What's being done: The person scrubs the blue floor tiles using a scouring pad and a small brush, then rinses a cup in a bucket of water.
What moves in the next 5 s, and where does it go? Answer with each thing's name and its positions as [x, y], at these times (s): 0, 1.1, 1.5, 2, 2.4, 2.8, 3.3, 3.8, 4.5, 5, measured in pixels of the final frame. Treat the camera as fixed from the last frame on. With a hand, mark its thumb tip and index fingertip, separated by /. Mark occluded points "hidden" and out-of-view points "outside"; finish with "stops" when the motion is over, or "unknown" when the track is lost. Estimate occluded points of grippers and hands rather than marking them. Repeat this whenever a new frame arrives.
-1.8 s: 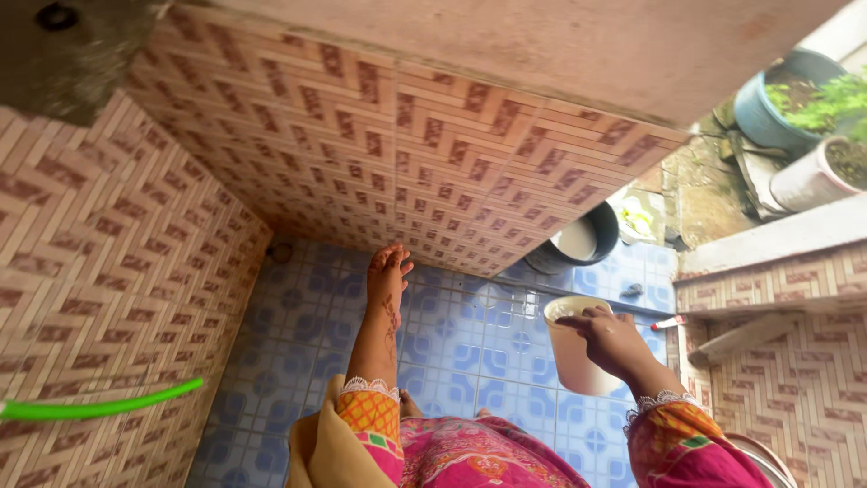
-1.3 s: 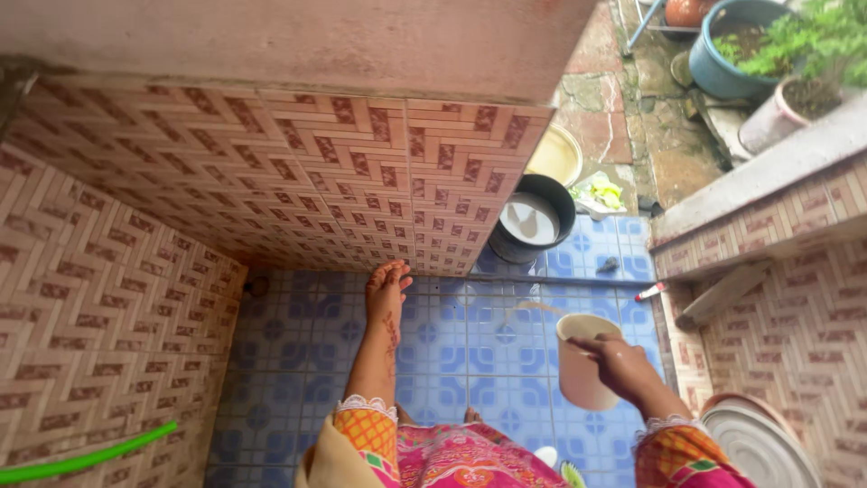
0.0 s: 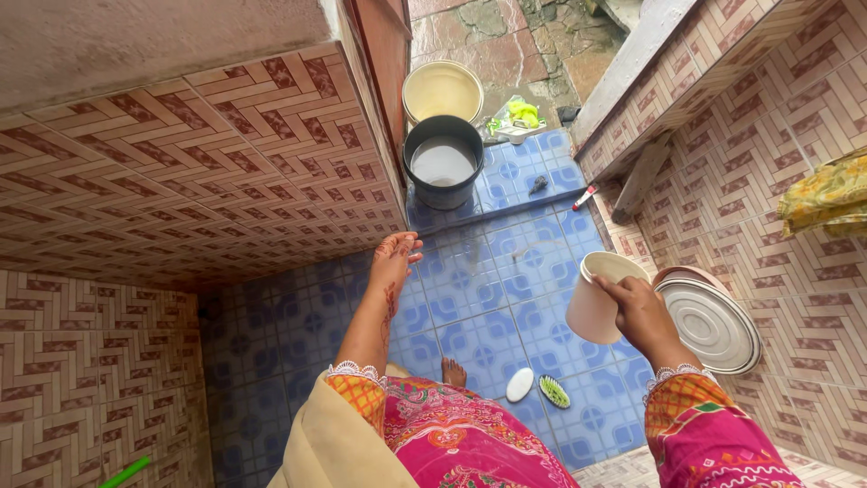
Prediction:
cream plastic cup: [603, 297] [600, 287] [611, 296] [647, 288] [624, 322] [664, 355] [681, 373] [632, 348] [539, 328] [557, 338]
left hand: [408, 238]/[416, 236] [373, 256]/[378, 252] [374, 254]/[378, 251] [407, 256]/[408, 254] [436, 253]/[433, 249] [472, 264]/[467, 256] [464, 264]/[461, 257] [425, 269]/[423, 265] [392, 281]/[389, 277] [379, 286]/[375, 282]
right hand: [621, 303]/[593, 277] [608, 279]/[575, 272] [620, 290]/[585, 277] [642, 298]/[622, 292] [645, 321]/[619, 294] [660, 343]/[634, 332] [678, 377]/[657, 359] [606, 358]/[592, 358] [542, 352]/[519, 345] [545, 351]/[523, 349]

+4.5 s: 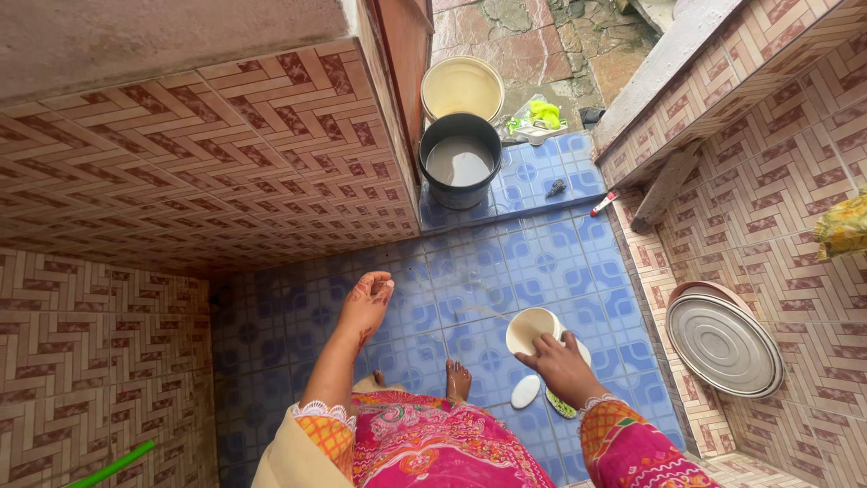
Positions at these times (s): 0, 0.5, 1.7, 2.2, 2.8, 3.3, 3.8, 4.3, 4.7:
cream plastic cup: [542, 340] [562, 351] [213, 297] outside outside outside stops
left hand: [390, 282]/[389, 277] [377, 287]/[374, 281] [100, 306]/[113, 297] outside outside outside outside [131, 218]/[129, 182] [254, 207]/[257, 171]
right hand: [543, 365]/[519, 356] [547, 364]/[523, 360] [203, 304]/[187, 301] outside outside outside outside outside outside

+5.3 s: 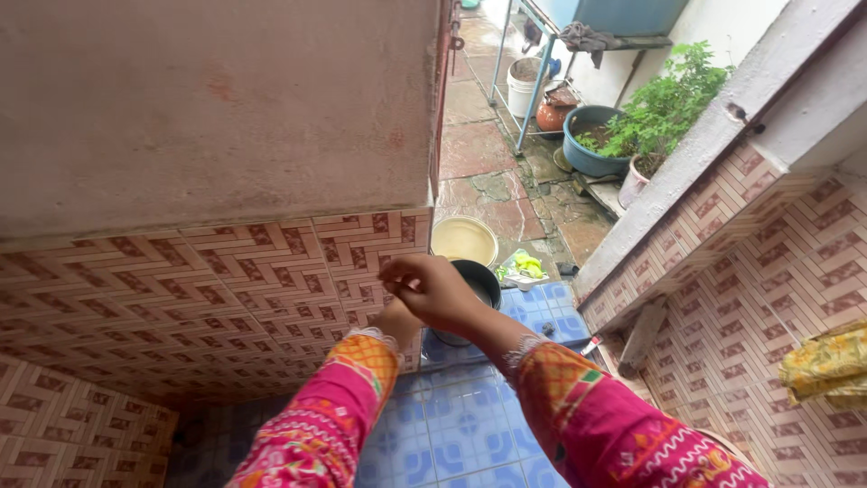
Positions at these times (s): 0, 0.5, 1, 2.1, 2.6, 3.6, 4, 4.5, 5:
left hand: [432, 310]/[444, 295] [458, 319]/[462, 316] [464, 313]/[466, 311] [379, 321]/[369, 308] [396, 299]/[406, 273] [552, 305]/[545, 285] [514, 320]/[512, 307] [470, 356]/[471, 346] [461, 389]/[462, 378]
right hand: [388, 286]/[383, 276] [499, 280]/[494, 277] [539, 282]/[534, 275] [493, 327]/[494, 320] [485, 315]/[489, 307] [606, 319]/[606, 306] [580, 355]/[582, 344] [542, 393]/[544, 386] [520, 419]/[523, 413]

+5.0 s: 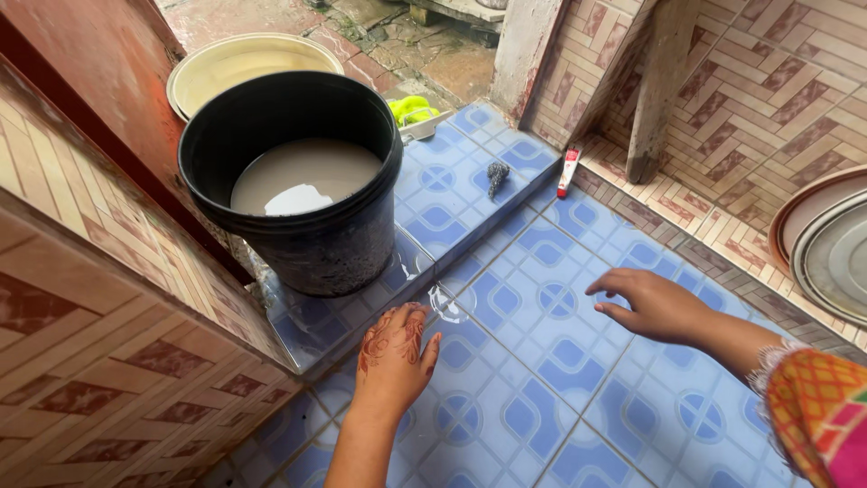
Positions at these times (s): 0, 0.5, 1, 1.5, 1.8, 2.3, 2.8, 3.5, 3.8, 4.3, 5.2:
dark steel scouring pad: [497, 176] [497, 176] [497, 176] [497, 176] [497, 176] [497, 176] [497, 176] [497, 176] [498, 188] [456, 311] [473, 328]
left hand: [436, 334]/[424, 310] [447, 354]/[433, 318] [386, 293]/[413, 249] [342, 244]/[383, 202] [343, 249]/[381, 210] [387, 295]/[394, 198] [385, 309]/[387, 220] [388, 314]/[382, 241] [377, 324]/[378, 252] [312, 423]/[330, 368] outside/[304, 428]
right hand: [593, 307]/[587, 293] [583, 334]/[535, 313] [546, 250]/[509, 229] [489, 199]/[493, 164] [499, 210]/[499, 187] [492, 209]/[485, 169] [499, 228]/[496, 191] [501, 228]/[502, 196] [501, 238]/[496, 202] [499, 291]/[492, 276] [471, 342]/[468, 332]

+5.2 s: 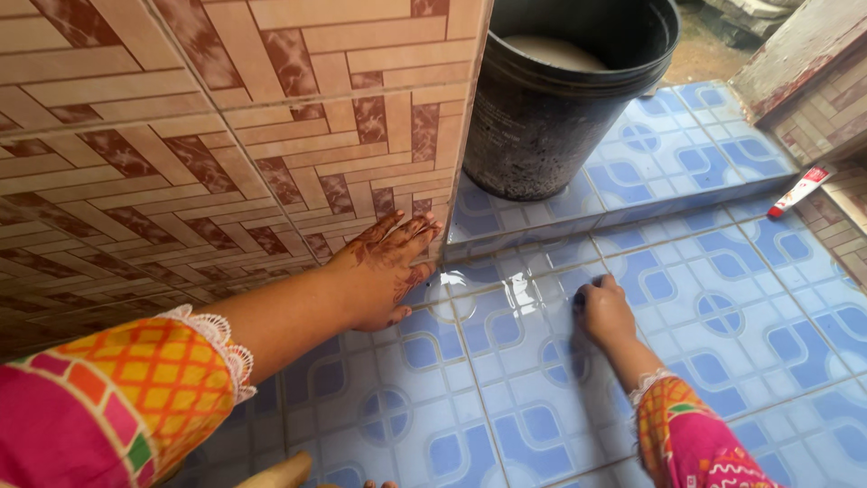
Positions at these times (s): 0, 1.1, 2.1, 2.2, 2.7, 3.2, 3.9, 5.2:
dark steel scouring pad: [584, 297] [531, 283] [566, 270] [539, 283] [533, 281] [639, 322] [637, 374] hidden
left hand: [404, 315]/[431, 266] [451, 303]/[484, 279] [428, 332]/[480, 297] [428, 334]/[480, 300] [434, 329]/[480, 297] [460, 308]/[476, 292] [495, 330]/[503, 329] [589, 382]/[625, 342]
right hand: [575, 307]/[576, 297] [527, 291]/[524, 285] [561, 274]/[557, 269] [542, 289]/[537, 284] [532, 287]/[529, 277] [631, 322]/[632, 319] [632, 382]/[641, 372] outside/[624, 482]

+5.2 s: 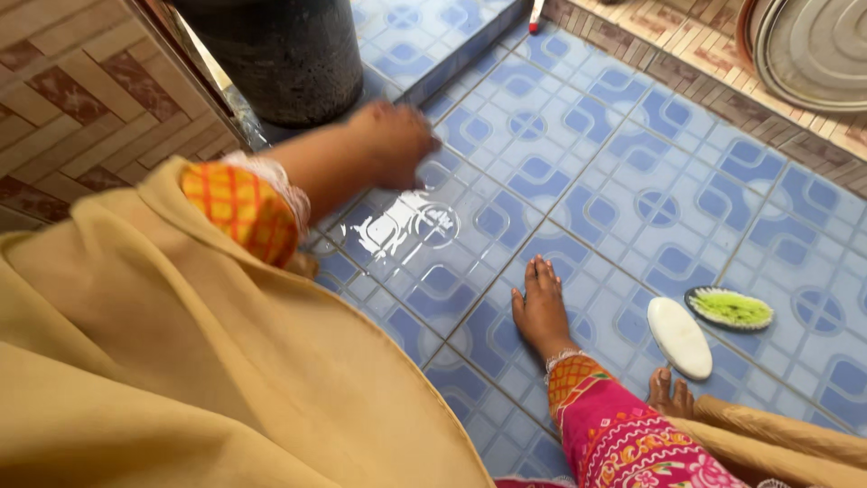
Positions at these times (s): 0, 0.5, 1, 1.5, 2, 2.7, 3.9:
dark steel scouring pad: hidden hidden hidden [533, 286] [511, 301] [521, 272] [553, 186]
left hand: [418, 194]/[429, 150] [385, 175]/[394, 129] [398, 199]/[407, 163] [444, 228]/[452, 204] [460, 228]/[470, 207] [466, 221]/[482, 202] [490, 210]/[501, 179]
right hand: [516, 290]/[532, 260] [514, 295]/[530, 262] [516, 297]/[530, 265] [532, 301]/[541, 273] [507, 313]/[500, 295] [514, 279]/[515, 274] [560, 196]/[550, 188]

